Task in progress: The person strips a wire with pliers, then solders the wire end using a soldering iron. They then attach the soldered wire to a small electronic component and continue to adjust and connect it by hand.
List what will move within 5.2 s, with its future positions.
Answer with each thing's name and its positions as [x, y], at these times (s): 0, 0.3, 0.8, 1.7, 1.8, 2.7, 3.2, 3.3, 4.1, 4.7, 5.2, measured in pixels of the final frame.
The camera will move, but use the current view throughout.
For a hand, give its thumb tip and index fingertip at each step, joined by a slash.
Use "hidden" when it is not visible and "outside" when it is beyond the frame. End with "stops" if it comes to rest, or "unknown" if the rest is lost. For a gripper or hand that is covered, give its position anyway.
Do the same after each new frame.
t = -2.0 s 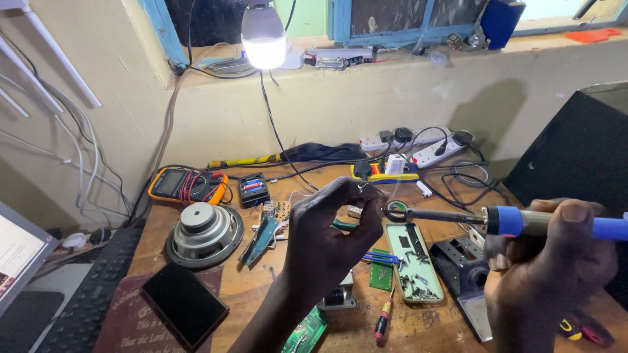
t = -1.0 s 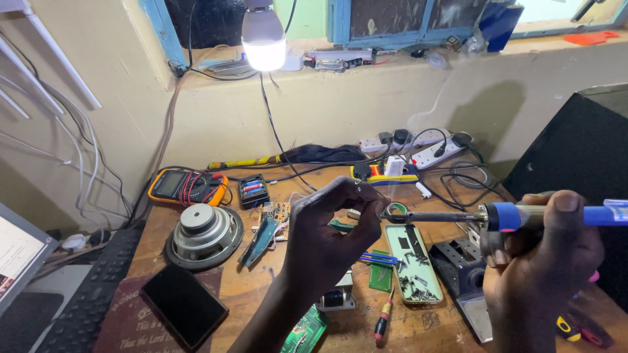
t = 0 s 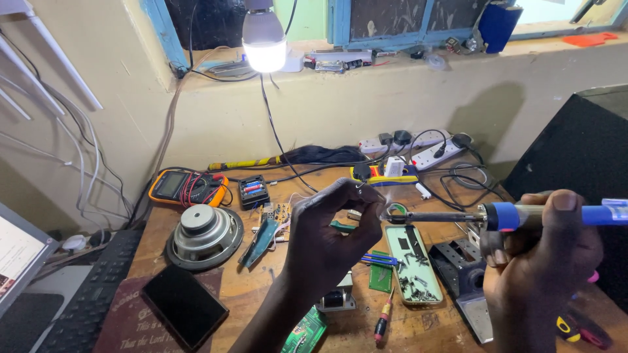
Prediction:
blue soldering iron: [519, 217] [518, 216] [512, 214] [516, 223] [520, 223] [519, 224] [517, 224] [521, 225] [514, 225] [525, 228] [522, 228]
right hand: [568, 195]/[524, 210] [567, 195]/[524, 209] [554, 192]/[518, 206] [564, 207]/[532, 220] [567, 207]/[530, 223] [568, 210]/[533, 227] [565, 207]/[531, 219] [572, 209]/[532, 220] [562, 209]/[526, 222] [578, 216]/[537, 223] [572, 213]/[532, 223]

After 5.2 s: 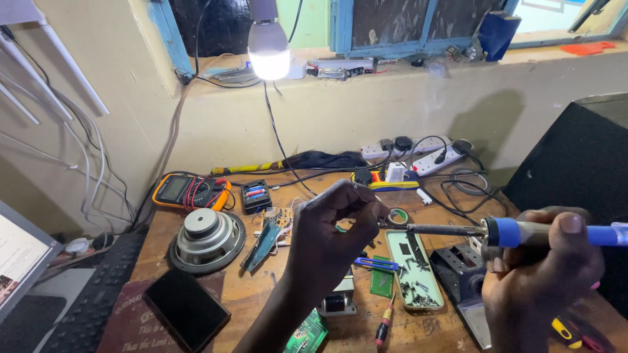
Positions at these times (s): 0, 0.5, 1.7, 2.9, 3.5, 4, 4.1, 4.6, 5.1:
blue soldering iron: [520, 233] [524, 234] [524, 233] [574, 306] [505, 317] stops
short thin wire: [376, 198] [376, 199] [375, 199] [397, 220] [398, 229] [390, 238] [384, 238] [326, 245] [308, 258]
left hand: [375, 209]/[378, 212] [374, 210]/[379, 213] [384, 211]/[381, 216] [400, 224]/[394, 232] [401, 236]/[396, 245] [392, 240]/[387, 238] [383, 242]/[384, 236] [324, 250]/[330, 235] [310, 262]/[305, 247]
right hand: [569, 218]/[530, 228] [574, 222]/[535, 227] [571, 219]/[536, 229] [601, 295]/[592, 302] [493, 312]/[491, 319] [395, 248]/[393, 241] [386, 248]/[389, 240] [400, 289]/[390, 279] [384, 282]/[383, 277]

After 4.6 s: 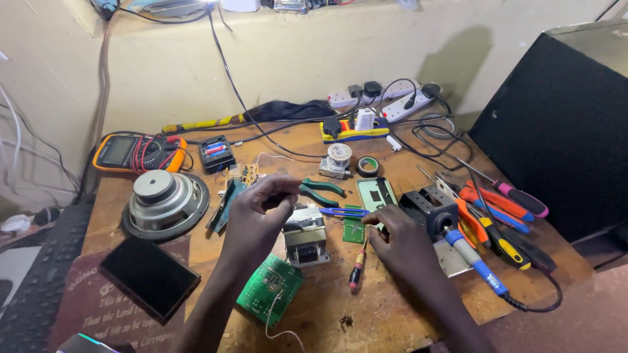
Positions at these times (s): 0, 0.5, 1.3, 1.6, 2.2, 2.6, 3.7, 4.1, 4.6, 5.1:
short thin wire: [296, 196] [278, 212] [292, 227] [292, 228] [294, 234] [292, 237] [300, 244] [302, 244] [301, 242] [297, 240]
small electronic component: hidden hidden hidden hidden [342, 244] [358, 221] [311, 241] [306, 243] [306, 242] [301, 237]
left hand: [294, 202]/[300, 185] [280, 216]/[274, 201] [295, 232]/[289, 220] [294, 233]/[289, 219] [291, 239]/[292, 232] [293, 242]/[291, 232] [299, 248]/[293, 242] [300, 248]/[294, 243] [299, 246]/[293, 242] [298, 243]/[292, 238]
right hand: [374, 234]/[364, 226] [358, 229]/[357, 224] [351, 241]/[360, 240] [348, 235]/[357, 232] [354, 242]/[348, 236] [358, 223]/[364, 221] [321, 240]/[311, 232] [311, 246]/[308, 236] [315, 241]/[309, 234] [308, 235]/[302, 227]

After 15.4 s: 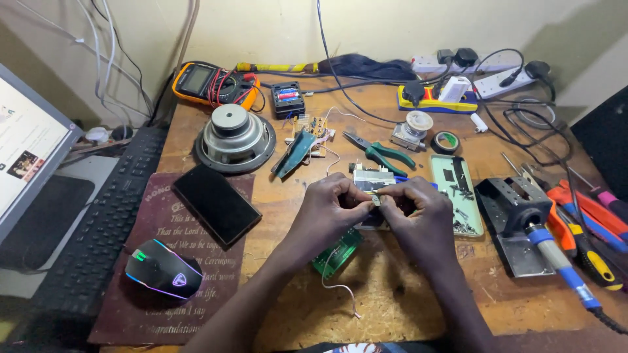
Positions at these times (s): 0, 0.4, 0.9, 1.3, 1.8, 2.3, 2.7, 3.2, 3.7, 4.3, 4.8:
small electronic component: [376, 200] [376, 200] [378, 200] [381, 199] [393, 192] [381, 200] stops
right hand: [385, 197]/[379, 189] [382, 204]/[376, 196] [389, 198]/[383, 191] [392, 194]/[387, 187] [404, 191]/[397, 183] [389, 199]/[381, 190] [390, 198]/[382, 188] [389, 200]/[381, 191] [387, 201]/[379, 190] [392, 198]/[385, 189] [393, 198]/[385, 188]

